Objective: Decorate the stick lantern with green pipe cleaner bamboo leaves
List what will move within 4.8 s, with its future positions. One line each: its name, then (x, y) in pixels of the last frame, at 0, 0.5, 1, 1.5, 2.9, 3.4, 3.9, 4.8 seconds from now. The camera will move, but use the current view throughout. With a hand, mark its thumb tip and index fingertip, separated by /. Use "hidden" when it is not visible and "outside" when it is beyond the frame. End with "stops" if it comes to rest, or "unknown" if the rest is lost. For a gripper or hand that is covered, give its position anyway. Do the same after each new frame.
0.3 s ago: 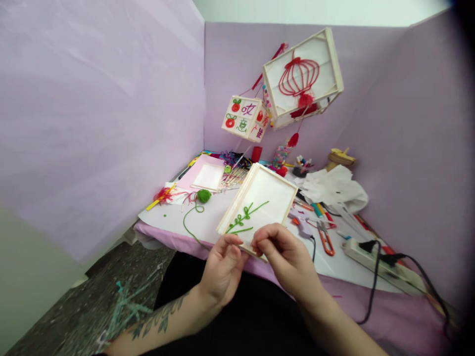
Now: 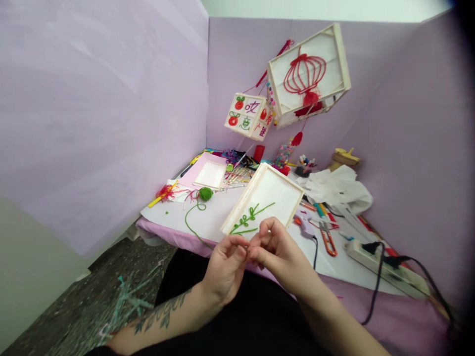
short green yarn leaf piece: (247, 249) (245, 250) (245, 248) (245, 249) (246, 226) (236, 222) stops
left hand: (245, 248)/(245, 246) (244, 248)/(242, 252) (242, 244)/(237, 250) (242, 245)/(238, 249) (212, 230)/(235, 243) (203, 228)/(232, 246) stops
right hand: (248, 247)/(261, 238) (248, 249)/(259, 246) (254, 253)/(249, 250) (253, 251)/(246, 253) (251, 224)/(251, 230) (241, 223)/(243, 226) stops

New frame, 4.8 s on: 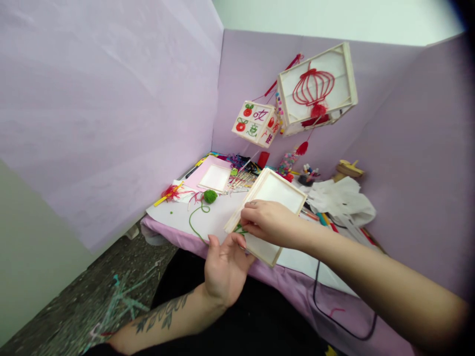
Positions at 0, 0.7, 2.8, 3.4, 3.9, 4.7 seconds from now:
yellow utility knife: hidden hidden (335, 277) (301, 284) stops
short green yarn leaf piece: (241, 225) (246, 228) (245, 228) (248, 232) stops
left hand: (213, 228)/(240, 249) (215, 228)/(240, 250) (212, 231)/(240, 250) (217, 235)/(246, 257) (217, 235)/(247, 258) (221, 237)/(249, 259)
right hand: (245, 224)/(247, 228) (257, 230)/(250, 236) (330, 281)/(325, 262) (293, 279)/(287, 270) (293, 278)/(286, 270) (291, 282)/(283, 274)

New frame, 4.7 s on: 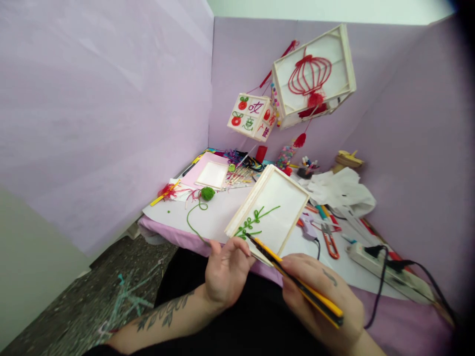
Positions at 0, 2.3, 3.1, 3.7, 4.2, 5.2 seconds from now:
yellow utility knife: (295, 280) (311, 268) (301, 260) (310, 248) (304, 277) (289, 190)
short green yarn leaf piece: (245, 230) (244, 230) (244, 229) (243, 228) (242, 229) (235, 227)
left hand: (216, 235)/(245, 257) (213, 234)/(243, 255) (214, 234)/(244, 255) (213, 233)/(241, 255) (212, 232)/(241, 255) (203, 230)/(232, 249)
right hand: (288, 278)/(279, 270) (307, 273)/(308, 262) (295, 264)/(297, 253) (318, 249)/(315, 243) (301, 281)/(298, 271) unknown

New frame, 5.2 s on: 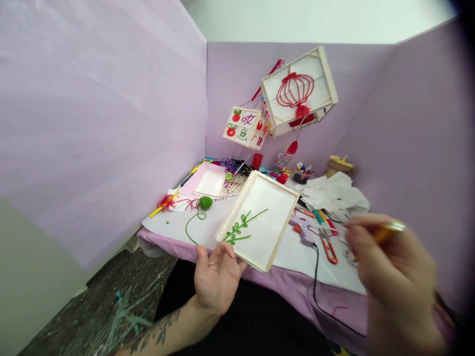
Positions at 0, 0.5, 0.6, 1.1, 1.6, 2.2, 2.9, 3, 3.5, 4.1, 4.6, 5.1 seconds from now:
triangular stick lantern with green bamboo design: (258, 221) (255, 219) (267, 200) (279, 167) (254, 190) (257, 187) stops
yellow utility knife: (282, 197) (278, 174) (282, 156) (285, 142) (266, 172) (332, 251) (264, 246) (262, 249) (262, 270) (259, 252) (271, 237) (271, 237)
short green yarn leaf piece: (234, 235) (232, 232) (247, 218) (267, 186) (246, 209) stops
left hand: (201, 239)/(229, 257) (199, 238)/(226, 256) (207, 240)/(229, 260) (223, 247)/(228, 249) (229, 236)/(230, 226) (230, 233)/(233, 240) (265, 247)/(270, 249) (264, 248)/(271, 252) (260, 262)/(268, 265) (226, 226)/(225, 227) (211, 209)/(212, 211) (241, 231)/(241, 237)

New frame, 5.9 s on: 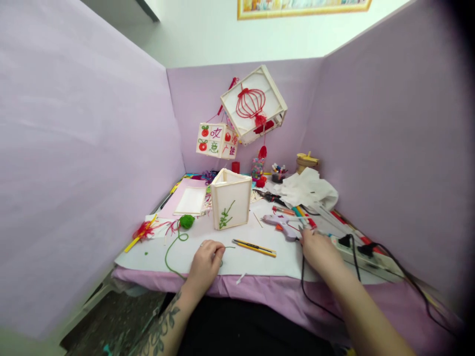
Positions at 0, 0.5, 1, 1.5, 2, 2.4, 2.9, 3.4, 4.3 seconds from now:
orange thread snips: (307, 231) (309, 235) (313, 241) (240, 265) (239, 264) (254, 247) (316, 245) (316, 255) (316, 255)
short green yarn leaf piece: hidden hidden hidden hidden (235, 257) (207, 238) (212, 226) (222, 231) (239, 254)
left hand: (221, 247)/(224, 250) (220, 248)/(223, 252) (216, 243)/(218, 248) (219, 255)/(222, 257) (226, 260)/(228, 261) (204, 241)/(206, 240) (210, 226)/(211, 228) (220, 229)/(218, 233) (237, 254)/(238, 260)

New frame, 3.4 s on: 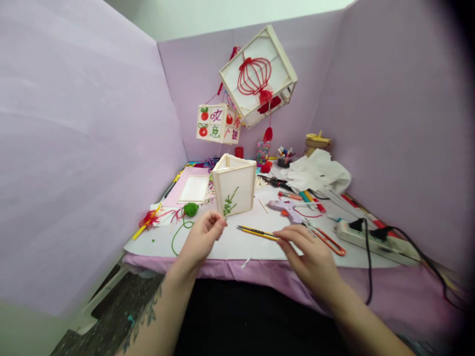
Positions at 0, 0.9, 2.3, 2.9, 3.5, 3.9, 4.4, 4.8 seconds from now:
short green yarn leaf piece: (225, 220) (243, 242) (243, 247) (243, 246) (240, 243) (245, 251) stops
left hand: (223, 218)/(221, 222) (241, 242)/(242, 248) (243, 246)/(241, 253) (247, 244)/(243, 251) (237, 244)/(237, 251) (241, 250)/(242, 259) (241, 253)/(246, 245) (241, 253)/(247, 250)
right hand: (285, 237)/(278, 233) (253, 240)/(244, 242) (247, 243)/(247, 249) (247, 244)/(245, 249) (249, 246)/(246, 245) (251, 250)/(249, 254) (249, 248)/(252, 257) (249, 250)/(251, 259)

